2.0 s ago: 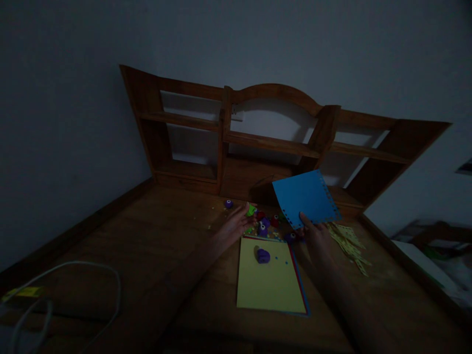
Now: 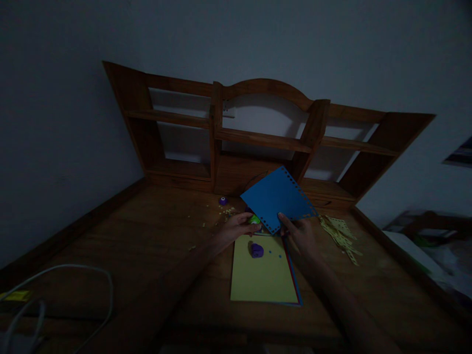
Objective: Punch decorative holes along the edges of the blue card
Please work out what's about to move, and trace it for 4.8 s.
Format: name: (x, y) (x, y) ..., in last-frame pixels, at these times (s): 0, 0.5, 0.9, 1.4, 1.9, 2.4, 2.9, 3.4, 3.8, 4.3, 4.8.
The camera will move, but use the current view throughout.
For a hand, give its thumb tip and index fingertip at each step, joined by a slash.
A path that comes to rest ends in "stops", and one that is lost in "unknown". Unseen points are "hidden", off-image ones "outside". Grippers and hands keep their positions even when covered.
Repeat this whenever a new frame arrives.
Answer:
blue card: (277, 199) (275, 201) (275, 201) (275, 201) (275, 201) (275, 202) (273, 202) (271, 203) (269, 205) stops
left hand: (261, 228)/(262, 222) (262, 227)/(260, 224) (261, 227)/(260, 225) (262, 227)/(260, 225) (262, 227)/(262, 224) (262, 228)/(261, 225) (261, 225)/(259, 225) (257, 219)/(258, 222) (257, 219)/(255, 224) (259, 222)/(257, 226) (260, 222)/(258, 227)

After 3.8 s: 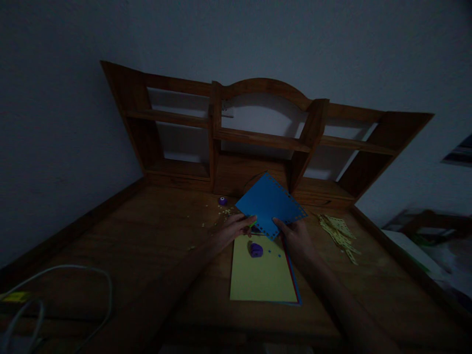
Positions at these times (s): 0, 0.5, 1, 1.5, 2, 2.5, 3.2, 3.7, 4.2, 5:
left hand: (257, 219)/(254, 223) (259, 222)/(256, 225) (259, 222)/(257, 226) (259, 222)/(258, 227) (259, 222)/(258, 226) (259, 222)/(258, 226) (258, 222)/(255, 226) (258, 220)/(258, 221) (263, 225)/(257, 229) (269, 229)/(262, 231)
right hand: (275, 219)/(277, 225) (275, 220)/(275, 225) (275, 219)/(275, 225) (274, 220)/(277, 230) (273, 220)/(279, 232) (274, 220)/(276, 225) (273, 221)/(275, 222) (271, 223)/(276, 229) (260, 235)/(259, 223) unknown

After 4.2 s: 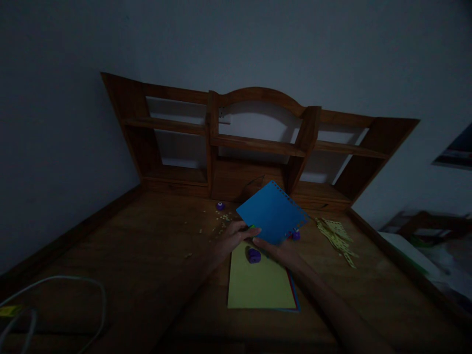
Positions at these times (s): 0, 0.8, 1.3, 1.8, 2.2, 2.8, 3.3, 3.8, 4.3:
blue card: (272, 211) (273, 210) (268, 208) (272, 204) (274, 202) (277, 202) (272, 204) stops
green craft punch: (253, 230) (256, 230) (257, 228) (253, 226) (249, 222) (249, 225) (241, 223) (238, 221) (230, 220)
left hand: (260, 230)/(255, 235) (266, 234)/(259, 236) (259, 223)/(262, 225) (256, 222)/(257, 225) (251, 216)/(254, 218) (251, 217)/(254, 221) (256, 223)/(249, 227) (250, 218)/(246, 229) (229, 206)/(232, 223)

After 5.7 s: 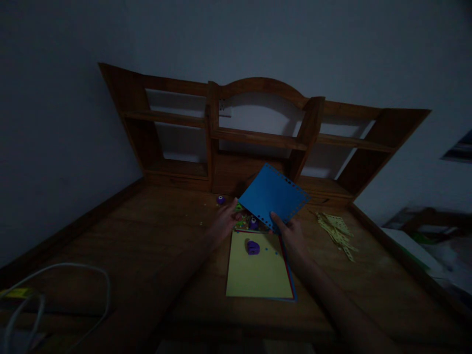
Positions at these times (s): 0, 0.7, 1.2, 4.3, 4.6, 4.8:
blue card: (272, 198) (274, 196) (256, 210) (279, 195) stops
left hand: (239, 200)/(243, 206) (229, 195)/(234, 203) (226, 196)/(237, 211) (240, 207)/(236, 205) (243, 210)/(241, 211) (241, 212)/(241, 212)
right hand: (274, 214)/(273, 227) (275, 213)/(274, 226) (271, 221)/(266, 216) (282, 211)/(282, 218) unknown

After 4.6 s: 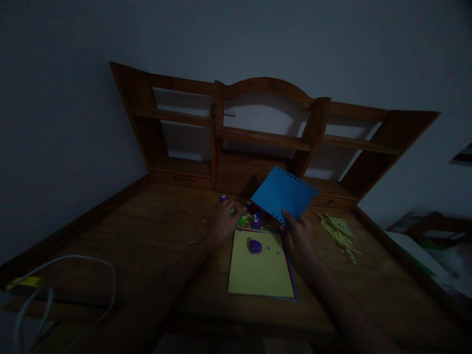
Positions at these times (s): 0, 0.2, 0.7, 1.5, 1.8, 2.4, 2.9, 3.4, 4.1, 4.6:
blue card: (282, 197) (282, 197) (278, 198) (270, 201) (271, 201) (269, 204) (273, 198) stops
green craft punch: (243, 220) (243, 220) (244, 219) (237, 205) (236, 207) (246, 215) (256, 223) (256, 223) (257, 223) (253, 217)
left hand: (245, 209)/(244, 209) (244, 211)/(244, 211) (248, 220)/(246, 217) (244, 207)/(242, 200) (245, 209)/(239, 203) (247, 210)/(246, 211) (264, 233)/(264, 230) (263, 232)/(265, 230) (263, 231)/(265, 228) (259, 221)/(260, 223)

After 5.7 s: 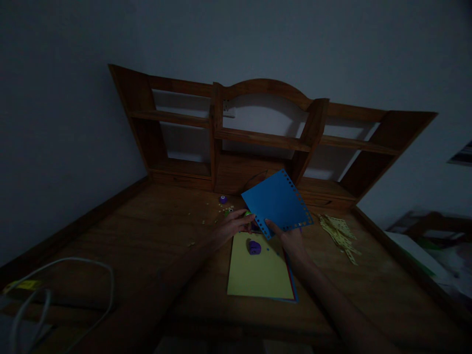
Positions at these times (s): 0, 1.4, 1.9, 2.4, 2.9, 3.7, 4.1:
blue card: (277, 203) (275, 201) (276, 200) (276, 200) (272, 205) (264, 210) (264, 208)
left hand: (256, 217)/(257, 220) (254, 216)/(256, 217) (257, 221)/(257, 225) (261, 231)/(260, 225) (259, 230)/(260, 224) (254, 222)/(253, 228) (255, 222)/(255, 224)
right hand: (268, 220)/(281, 204) (275, 218)/(275, 210) (275, 216)/(276, 210) (273, 216)/(277, 207) (272, 217)/(272, 210) (270, 220)/(267, 217) (268, 221)/(268, 212)

